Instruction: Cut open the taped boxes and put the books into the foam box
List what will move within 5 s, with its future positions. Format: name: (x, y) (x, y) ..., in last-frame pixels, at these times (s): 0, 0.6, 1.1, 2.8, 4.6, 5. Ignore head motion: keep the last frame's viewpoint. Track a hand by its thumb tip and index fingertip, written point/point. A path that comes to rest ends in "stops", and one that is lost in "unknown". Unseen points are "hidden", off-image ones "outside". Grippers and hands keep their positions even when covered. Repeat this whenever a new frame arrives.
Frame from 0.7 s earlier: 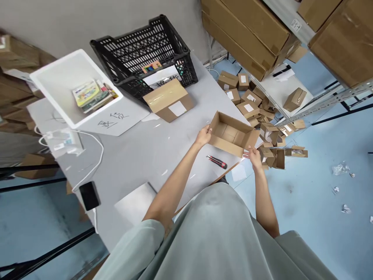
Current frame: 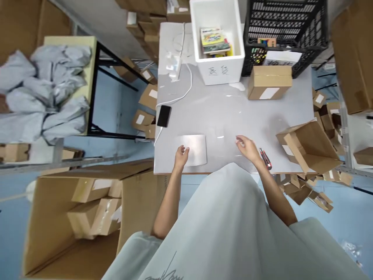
white foam wrapping sleeve: (192, 149) (203, 146) (228, 147) (236, 143) (259, 145) (267, 140)
left hand: (189, 147)/(185, 145) (201, 152)/(198, 152) (219, 149)/(219, 149) unknown
right hand: (236, 142)/(234, 138) (213, 152)/(215, 148) (234, 157)/(237, 153) (235, 148)/(234, 145) (274, 145)/(273, 139) (279, 142)/(278, 136)

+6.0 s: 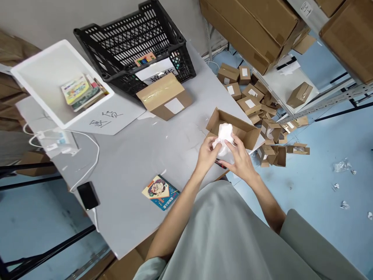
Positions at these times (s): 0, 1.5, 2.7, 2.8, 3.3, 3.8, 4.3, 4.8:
white foam wrapping sleeve: (225, 138) (212, 144) stops
blue illustrated book: (161, 193) (162, 194) (163, 190) (164, 189) (160, 196) (156, 198) (150, 204) (155, 202)
left hand: (221, 142)/(220, 140) (158, 200)/(159, 203) (151, 202)/(155, 174) (151, 207)/(156, 174) (158, 203)/(148, 180) (136, 223)/(146, 192) (117, 235)/(141, 204) (145, 219)/(152, 191)
right hand: (222, 159)/(223, 142) (173, 193)/(176, 192) unknown

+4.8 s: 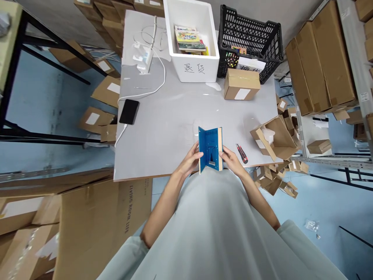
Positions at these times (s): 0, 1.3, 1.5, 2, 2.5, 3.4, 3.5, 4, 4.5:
blue illustrated book: (210, 149) (206, 145) (207, 144) (212, 142) (209, 141) (214, 150) (215, 149) (214, 146) (214, 149)
left hand: (203, 154)/(205, 140) (194, 149)/(204, 145) (199, 147)/(206, 142) (202, 143)/(202, 141) (204, 146)/(201, 142) (206, 151)/(209, 151) (209, 153)/(209, 152) (210, 151)/(208, 149) (210, 153)/(209, 153)
right hand: (218, 153)/(213, 145) (218, 150)/(215, 139) (217, 150)/(215, 139) (220, 144)/(217, 141) (219, 144)/(221, 138) (223, 146)/(221, 146) (222, 146)/(220, 145) (222, 142)/(219, 140) (222, 149)/(221, 144)

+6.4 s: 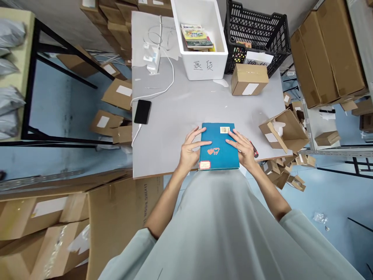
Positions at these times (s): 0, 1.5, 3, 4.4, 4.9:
open cardboard box: (284, 132) (284, 132) (269, 131) (281, 186) (300, 174)
white foam wrapping sleeve: (279, 128) (279, 128) (277, 130) (302, 186) (322, 178)
blue illustrated book: (219, 145) (206, 80) (191, 32) stops
left hand: (211, 145)/(209, 144) (201, 75)/(200, 81) (264, 127)/(260, 125) (298, 191)/(290, 185) (326, 176)/(319, 173)
right hand: (229, 147)/(226, 141) (224, 77)/(223, 76) (283, 145)/(281, 146) (312, 212)/(300, 212) (324, 193)/(318, 194)

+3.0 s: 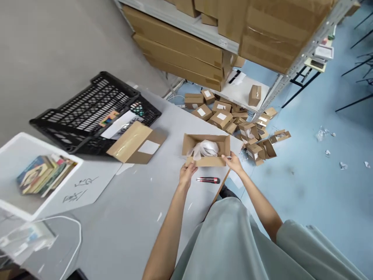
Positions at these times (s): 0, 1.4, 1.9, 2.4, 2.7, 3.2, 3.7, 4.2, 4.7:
open cardboard box: (206, 150) (267, 167) (274, 132) (265, 128) stops
white foam wrapping sleeve: (206, 149) (272, 165) (285, 126) (277, 118) hidden hidden hidden hidden hidden
left hand: (194, 160)/(191, 160) (271, 178)/(263, 176) (283, 126)/(277, 127) unknown
right hand: (223, 155)/(226, 152) (298, 177)/(293, 182) (297, 135)/(294, 140) (279, 131)/(278, 132) (275, 140)/(273, 144) (234, 177)/(230, 174) (202, 189)/(203, 183) (170, 153)/(172, 150) (151, 138)/(154, 132)

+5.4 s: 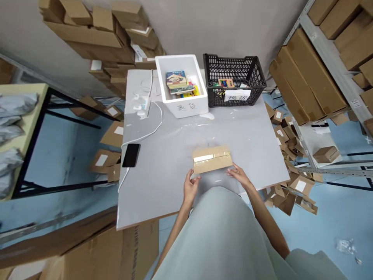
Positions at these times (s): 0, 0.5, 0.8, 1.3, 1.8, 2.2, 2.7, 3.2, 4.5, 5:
taped cardboard box: (212, 160) (210, 176) (210, 176) (210, 176) (210, 176) (210, 176) (210, 177) (210, 176) (215, 174) (214, 174)
red and black utility knife: (244, 175) (244, 175) (245, 174) (243, 168) (206, 178) (203, 177) (199, 179) (194, 180) (238, 171) (233, 173)
left hand: (200, 175)/(192, 168) (193, 193)/(193, 186) (192, 192)/(192, 186) (190, 189)/(190, 183) (192, 186)/(193, 178) (192, 184)/(193, 176) (194, 184)/(194, 175) (194, 185)/(193, 175) (212, 175)/(211, 163) (216, 173)/(217, 159)
right hand: (227, 170)/(227, 163) (234, 183)/(235, 177) (245, 179)/(247, 175) (244, 174)/(245, 169) (214, 182)/(210, 175) (210, 179)/(204, 176) (204, 181)/(199, 179) (197, 183)/(197, 185) (240, 177)/(239, 171) (234, 178)/(234, 172)

